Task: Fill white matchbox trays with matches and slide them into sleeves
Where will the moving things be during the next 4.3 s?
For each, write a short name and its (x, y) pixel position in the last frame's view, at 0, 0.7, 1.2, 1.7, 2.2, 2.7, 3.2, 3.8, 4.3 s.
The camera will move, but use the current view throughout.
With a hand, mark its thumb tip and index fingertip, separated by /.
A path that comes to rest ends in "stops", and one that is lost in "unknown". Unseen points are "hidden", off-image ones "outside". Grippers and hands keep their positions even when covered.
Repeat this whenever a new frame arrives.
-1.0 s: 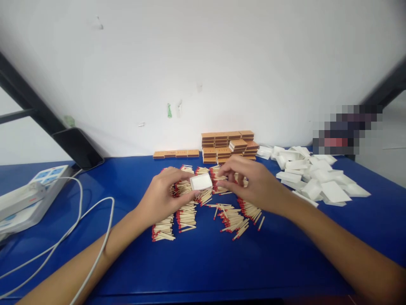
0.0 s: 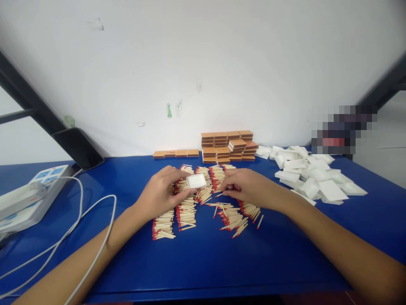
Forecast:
white matchbox tray: (196, 181) (197, 182) (204, 193) (198, 186) (199, 186) (205, 194) (197, 183) (201, 188) (205, 196)
pinch of red-tipped matches: (220, 194) (221, 192) (206, 194) hidden hidden hidden hidden hidden hidden
pinch of red-tipped matches: hidden hidden hidden (223, 187) (225, 186) (207, 194) hidden hidden hidden
pinch of red-tipped matches: hidden hidden hidden hidden (224, 194) (223, 194) (222, 195) (217, 189) (207, 196)
left hand: (194, 190)/(192, 176) (195, 191)/(192, 177) (207, 203)/(204, 187) (197, 195)/(194, 181) (198, 196)/(196, 181) (207, 206)/(205, 187) (196, 193)/(194, 178) (200, 198)/(197, 184) (210, 206)/(207, 189)
right hand: (225, 192)/(223, 194) (226, 188)/(229, 193) (211, 193)/(212, 196) (228, 187)/(229, 188) (230, 185)/(233, 187) (214, 194)/(217, 198) (231, 191)/(229, 195) (223, 187)/(227, 191) (211, 194)/(214, 197)

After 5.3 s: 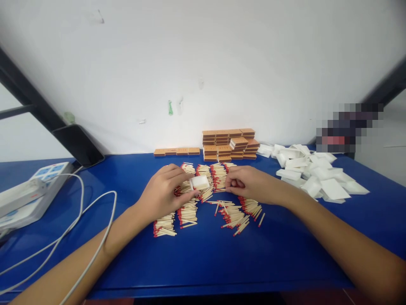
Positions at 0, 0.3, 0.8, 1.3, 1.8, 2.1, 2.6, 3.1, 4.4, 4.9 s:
pinch of red-tipped matches: hidden hidden hidden hidden (222, 197) (222, 197) (219, 198) (204, 183) hidden hidden
right hand: (229, 187)/(231, 191) (229, 189)/(231, 192) (232, 192)/(232, 196) (235, 195)/(235, 198) (236, 192)/(236, 196) (229, 191)/(234, 195) (224, 194)/(228, 199) (212, 181)/(215, 187) (226, 192)/(227, 195) (226, 190)/(229, 193)

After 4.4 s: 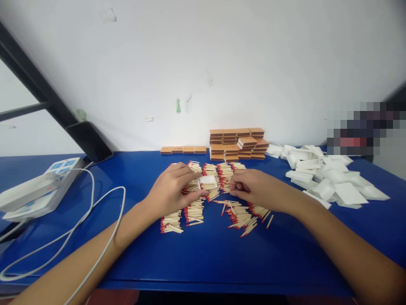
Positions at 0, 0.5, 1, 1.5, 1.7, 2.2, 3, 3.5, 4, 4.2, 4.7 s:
white matchbox tray: (207, 182) (207, 182) (207, 183) (212, 188) (213, 191) (210, 184) (212, 190) (208, 183) stops
pinch of red-tipped matches: hidden (227, 189) (228, 186) (215, 187) (213, 191) hidden hidden hidden hidden hidden hidden
left hand: (207, 193)/(204, 177) (206, 192)/(203, 177) (206, 193)/(203, 177) (214, 199)/(211, 183) (216, 201)/(213, 185) (209, 194)/(206, 179) (216, 201)/(214, 184) (207, 193)/(205, 177) stops
right hand: (234, 191)/(235, 195) (234, 190)/(236, 192) (233, 184)/(238, 189) (221, 184)/(223, 188) (218, 188)/(220, 192) (232, 187)/(234, 192) (218, 187)/(220, 192) (234, 187)/(236, 191) (233, 187)/(235, 190) (233, 186)/(236, 190) (234, 182)/(236, 187)

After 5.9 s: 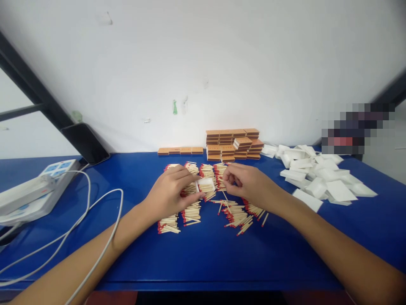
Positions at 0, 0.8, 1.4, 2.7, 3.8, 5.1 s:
pinch of red-tipped matches: (221, 179) (210, 184) hidden hidden hidden hidden
left hand: (205, 195)/(202, 181) (210, 200)/(209, 183) (205, 192)/(203, 176) (207, 195)/(203, 180) (205, 192)/(202, 178) (212, 202)/(209, 185)
right hand: (226, 184)/(227, 186) (217, 183)/(218, 186) (226, 192)/(231, 197) (221, 182)/(225, 186) (225, 187)/(229, 192) (216, 188)/(216, 191)

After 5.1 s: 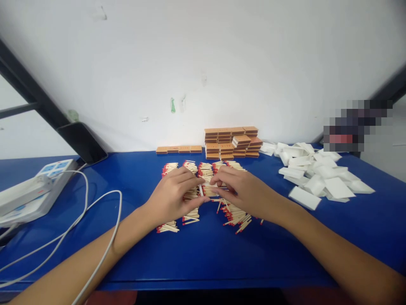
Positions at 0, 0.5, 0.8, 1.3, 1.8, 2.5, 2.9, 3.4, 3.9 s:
white matchbox tray: (209, 190) (203, 181) (203, 182) stops
left hand: (210, 201)/(208, 184) (202, 189)/(200, 176) (203, 190)/(200, 176) stops
right hand: (214, 187)/(214, 189) (228, 190)/(229, 191) (228, 187)/(231, 192) (229, 188)/(235, 193) (228, 186)/(233, 192) (228, 180)/(231, 186) (231, 185)/(234, 190) (232, 187)/(237, 192) (229, 186)/(231, 191)

